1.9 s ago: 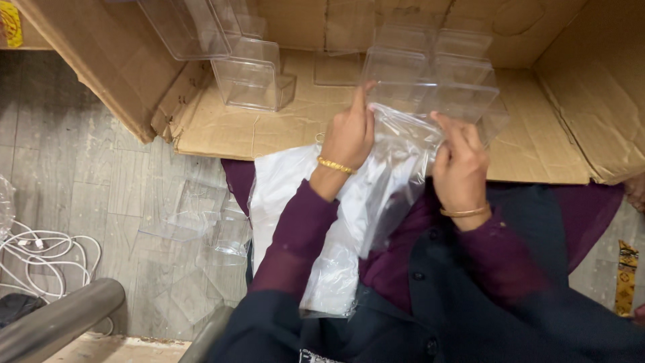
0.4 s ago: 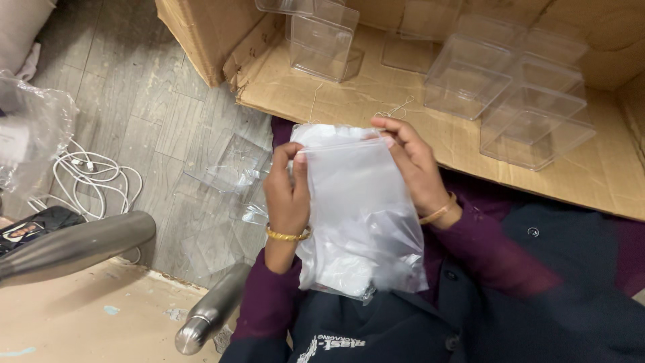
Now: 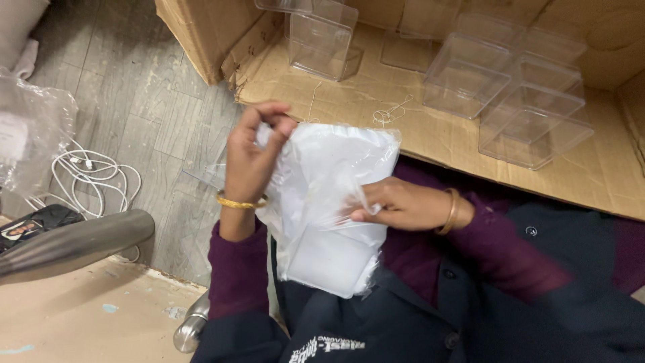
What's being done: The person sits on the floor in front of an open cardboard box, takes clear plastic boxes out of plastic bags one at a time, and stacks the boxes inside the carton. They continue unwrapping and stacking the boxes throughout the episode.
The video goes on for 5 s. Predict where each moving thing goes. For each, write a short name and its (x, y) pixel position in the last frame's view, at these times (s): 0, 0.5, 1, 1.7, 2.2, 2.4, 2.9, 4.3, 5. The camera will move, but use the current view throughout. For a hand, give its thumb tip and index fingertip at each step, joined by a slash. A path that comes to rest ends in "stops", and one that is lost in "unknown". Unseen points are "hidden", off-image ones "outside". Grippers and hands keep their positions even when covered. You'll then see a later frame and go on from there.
bunch of thin clear plastic bags: (297, 176) (336, 134) (339, 132) (316, 110) (331, 147) (334, 143) (313, 134) (399, 154) (475, 160)
clear plastic box: (331, 254) (327, 237) stops
clear plastic box: (319, 46) (319, 46) (319, 46) (319, 46) (329, 95) (330, 124) (344, 183) hidden hidden
left hand: (291, 120)/(287, 106) (295, 50)/(324, 50) (333, 73)/(338, 88) (289, 65)/(274, 62) (287, 99)/(291, 84) (285, 95)/(297, 93) (307, 64)/(308, 67) (435, 99)/(436, 109) (491, 104)/(478, 96)
right hand: (354, 219)/(342, 218) (355, 111)/(356, 91) (363, 76)/(354, 76) (365, 56)/(371, 52) (363, 77)/(361, 66) (360, 84)/(355, 75) (342, 118)/(329, 127) (474, 119)/(466, 111) (580, 142)/(575, 133)

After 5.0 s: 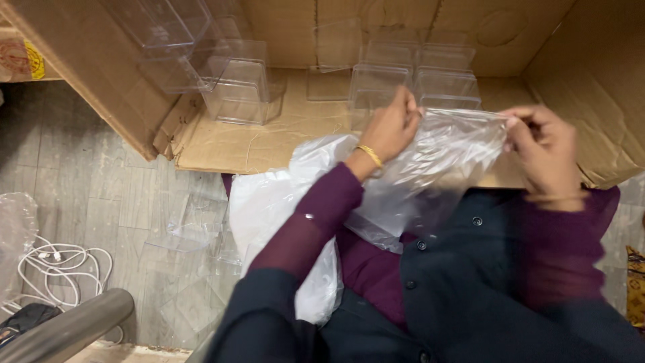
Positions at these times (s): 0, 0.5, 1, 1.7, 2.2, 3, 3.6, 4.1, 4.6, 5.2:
bunch of thin clear plastic bags: (423, 161) (413, 198) (406, 189) (298, 161) (244, 228) (290, 213) (246, 200) (279, 177) (333, 168) (319, 152)
clear plastic box: hidden hidden hidden hidden hidden (347, 151) (409, 181) (405, 266) (384, 242) (384, 242)
clear plastic box: (450, 123) (448, 165) (437, 170) (442, 234) (431, 225) (429, 248) (429, 248) (429, 248) (429, 248) hidden
left hand: (420, 109)/(409, 104) (405, 143)/(410, 145) (393, 126)/(389, 125) (365, 126)/(343, 104) (307, 261)/(302, 253) (403, 234)/(408, 219) (336, 168)/(336, 134) (347, 185)/(357, 178) (322, 111)/(340, 116) (325, 114)/(318, 118)
right hand: (509, 123)/(502, 117) (481, 149)/(476, 144) (491, 135)/(487, 132) (479, 202)/(453, 197) (370, 227)/(373, 217) (408, 214)/(396, 204) (460, 252)/(439, 240) (435, 238)/(426, 229) (383, 157)/(374, 129) (349, 118)/(347, 116)

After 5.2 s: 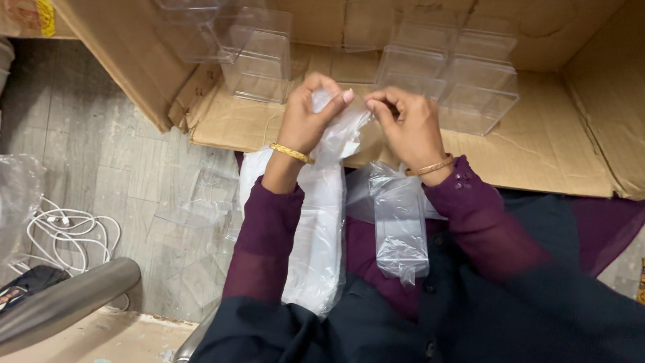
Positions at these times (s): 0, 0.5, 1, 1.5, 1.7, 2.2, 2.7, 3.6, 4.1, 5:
bunch of thin clear plastic bags: (338, 136) (296, 126) (281, 126) (287, 149) (293, 152) (302, 162) (272, 166) (333, 176) (328, 186) (280, 155)
clear plastic box: (257, 76) (257, 76) (257, 76) (283, 109) (288, 115) (286, 134) (390, 233) (411, 245) stops
left hand: (348, 96)/(339, 101) (253, 95)/(252, 114) (240, 79)/(234, 81) (243, 109)/(248, 107) (246, 112)/(255, 116) (235, 122)/(236, 123) (245, 118)/(246, 100) (306, 104)/(315, 94) (298, 107)/(303, 102) (234, 111)/(224, 123)
right hand: (373, 103)/(370, 101) (380, 64)/(371, 97) (303, 56)/(298, 53) (311, 84)/(307, 87) (314, 92)/(307, 97) (316, 85)/(315, 79) (418, 172)/(396, 187) (346, 108)/(345, 109) (314, 126)/(313, 123) (323, 95)/(322, 97)

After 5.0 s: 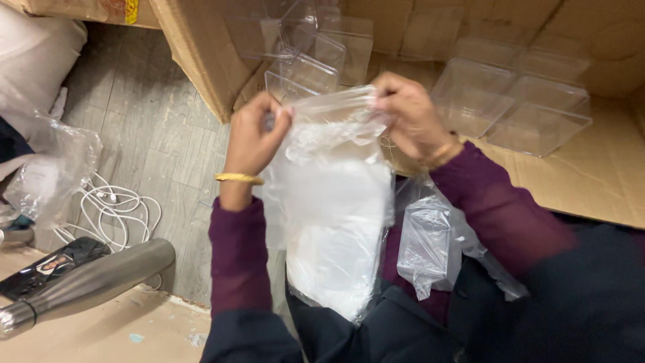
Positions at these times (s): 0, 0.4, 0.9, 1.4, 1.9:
bunch of thin clear plastic bags: (328, 156) (325, 145) (329, 166) (336, 196) (359, 157)
clear plastic box: (294, 96) (318, 100) (322, 136) (361, 215) (531, 284)
left hand: (287, 109)/(276, 119) (277, 96)/(277, 92) (281, 139)/(287, 131) (302, 78)/(304, 77) (330, 83)/(357, 81)
right hand: (379, 101)/(378, 103) (358, 94)/(347, 78) (344, 117)/(342, 116) (362, 130)/(347, 141) (507, 259)/(495, 248)

